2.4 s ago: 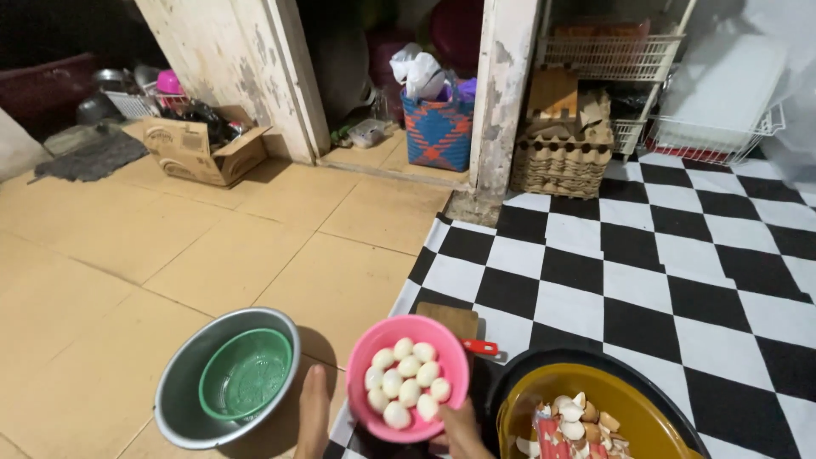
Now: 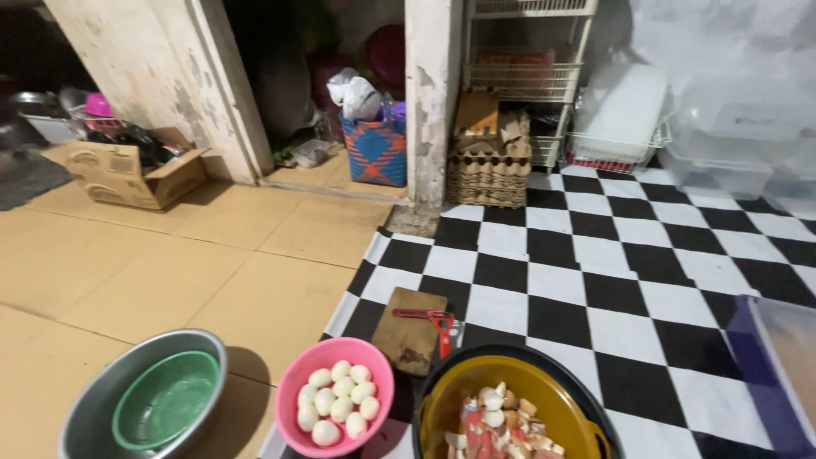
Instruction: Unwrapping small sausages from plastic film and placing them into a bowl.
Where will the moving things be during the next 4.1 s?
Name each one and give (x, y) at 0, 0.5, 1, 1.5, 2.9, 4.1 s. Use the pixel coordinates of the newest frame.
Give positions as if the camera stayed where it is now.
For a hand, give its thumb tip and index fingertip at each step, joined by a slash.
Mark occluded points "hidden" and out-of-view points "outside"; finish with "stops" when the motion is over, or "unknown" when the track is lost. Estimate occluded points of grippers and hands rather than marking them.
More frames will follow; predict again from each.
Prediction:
yellow plastic basin with handles: (513, 418) (513, 418) (543, 457) outside (531, 458) (531, 458)
plastic pack of red sausages: (482, 433) (482, 433) outside outside (512, 457) outside
dark pink utility knife: (418, 314) (418, 314) (418, 314) (418, 314) (438, 325) (547, 448)

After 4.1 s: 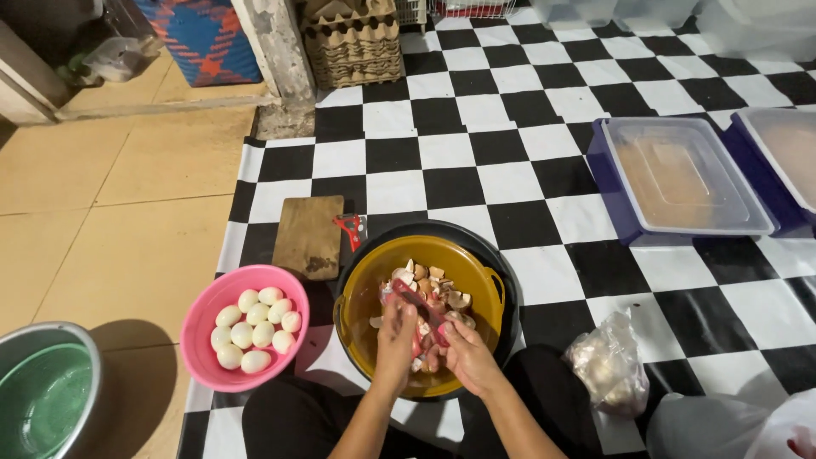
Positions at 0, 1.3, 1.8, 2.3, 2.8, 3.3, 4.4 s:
dark pink utility knife: (420, 307) (413, 311) (418, 310) (480, 286) (544, 283) (542, 292) (529, 290)
left hand: (412, 314)/(397, 294) (413, 313)/(416, 303) (420, 321)/(424, 306) (440, 353)/(427, 316) (373, 389)/(344, 370) (399, 391)/(381, 376) (414, 379)/(419, 368)
right hand: (444, 327)/(429, 319) (435, 347)/(420, 334) (434, 335)/(428, 346) (482, 308)/(471, 306) (544, 300)/(554, 291) (536, 305)/(549, 301) (540, 305)/(542, 300)

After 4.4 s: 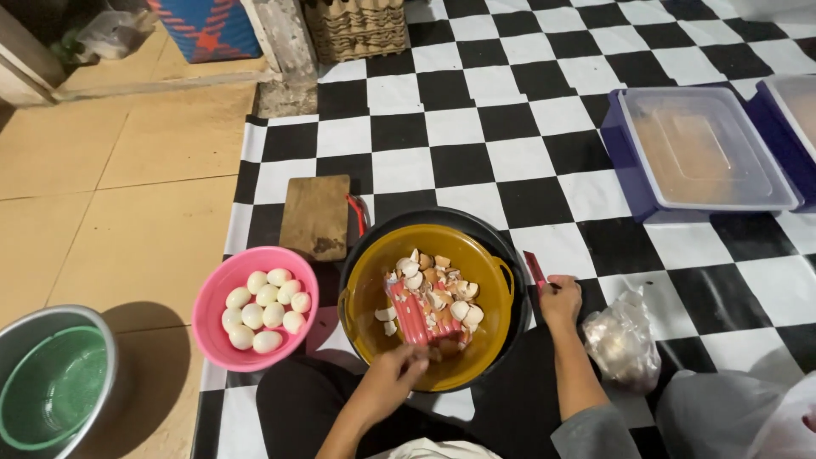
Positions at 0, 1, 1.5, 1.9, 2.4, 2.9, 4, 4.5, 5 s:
plastic pack of red sausages: (418, 316) (428, 321) (429, 321) (432, 314) (437, 312) (437, 315) stops
dark pink utility knife: (537, 274) (536, 275) (530, 272) (543, 277) (540, 283) (458, 286) (465, 294) (455, 292) (454, 300)
left hand: (420, 367)/(425, 355) (433, 312)/(399, 299) (430, 314)/(401, 300) (437, 310)/(421, 299) (446, 308)/(423, 271) (435, 275)/(429, 285) (425, 261)/(425, 274) (414, 266)/(416, 272) (422, 269)/(423, 275)
right hand: (548, 288)/(550, 283) (542, 286)/(545, 284) (534, 294)/(539, 273) (536, 287)/(551, 281) (528, 278)/(532, 271) (449, 292)/(445, 286) (457, 315)/(460, 283) (460, 308)/(456, 300) (455, 309)/(452, 285)

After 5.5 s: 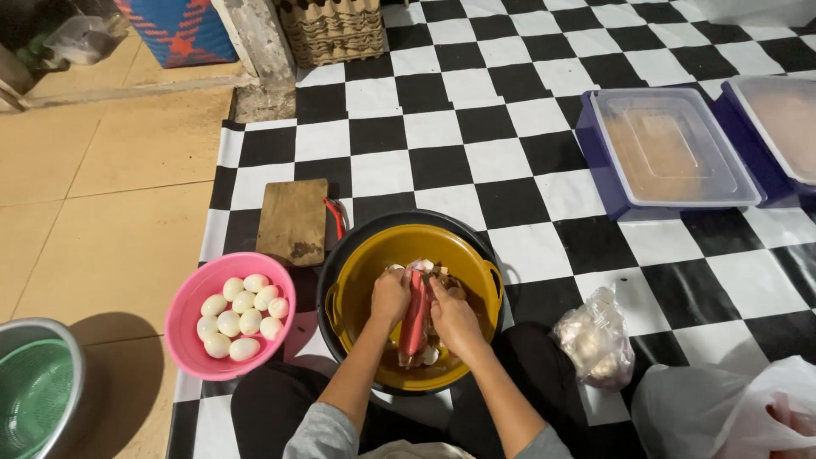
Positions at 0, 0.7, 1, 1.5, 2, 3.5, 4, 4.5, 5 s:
dark pink utility knife: (436, 300) (452, 292) (460, 288) (444, 289) (439, 294) (433, 291) (445, 299) (446, 299) (443, 293)
left hand: (408, 272)/(410, 281) (405, 273)/(405, 278) (422, 290)/(412, 259) (416, 291)/(410, 271) (422, 279)/(415, 269) (404, 326)/(403, 316) (403, 332)/(402, 321) (402, 331)/(397, 322) (136, 384)/(125, 367)
right hand: (434, 304)/(430, 280) (446, 351)/(432, 332) (455, 303)/(459, 280) (445, 306)/(450, 288) (429, 308)/(432, 284) (409, 328)/(415, 310) (411, 330)/(418, 306) (419, 333)/(420, 321) (434, 324)/(430, 304)

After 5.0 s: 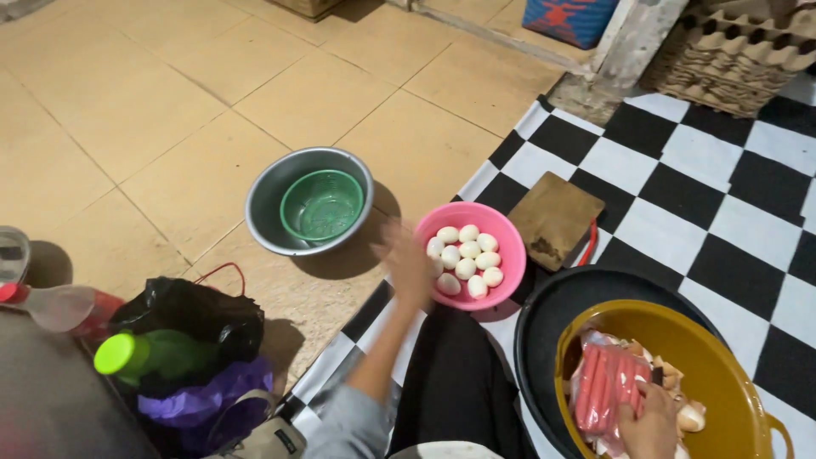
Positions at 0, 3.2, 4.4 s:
pink bowl of peeled eggs: (468, 255) (481, 261) (489, 256)
yellow plastic basin with handles: (663, 389) (663, 389) outside
plastic pack of red sausages: (609, 389) (635, 372) (635, 372)
dark pink utility knife: (653, 389) (673, 442) (673, 442)
left hand: (416, 246)/(415, 228) (472, 306)/(467, 271) (697, 281)/(675, 258)
right hand: (627, 407)/(637, 387) outside outside

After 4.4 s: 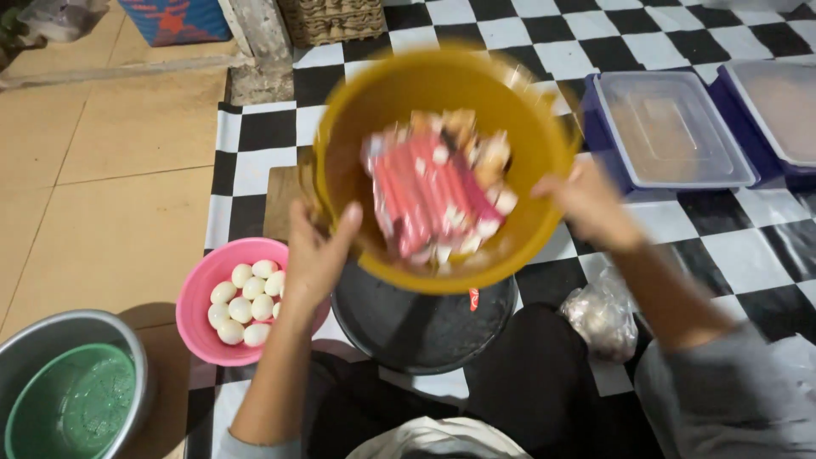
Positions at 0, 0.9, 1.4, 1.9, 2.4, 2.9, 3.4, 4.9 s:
yellow plastic basin with handles: (441, 168) (415, 296) stops
plastic pack of red sausages: (421, 189) (421, 189) (421, 189) (421, 189) (421, 189) (421, 189) (414, 297) (423, 301)
dark pink utility knife: (468, 179) (468, 179) (433, 293) (432, 289) (318, 209) (320, 220) stops
red-handled knife: (474, 297) (507, 269) (522, 256) (522, 258) (486, 271) (466, 295) (469, 323) (470, 335)
left hand: (347, 218)/(330, 208) (352, 331)/(334, 302) (420, 297)/(417, 298) (432, 287)/(428, 291) (309, 206)/(314, 209) (328, 221)/(307, 204) (379, 295)/(380, 293) (396, 293)/(380, 287)
right hand: (542, 193)/(537, 186) (488, 278)/(490, 270) (523, 276)/(522, 272) (506, 274)/(510, 265) (475, 277)/(478, 268) (457, 278)/(457, 254) (456, 285)/(449, 270) (444, 290)/(438, 281)

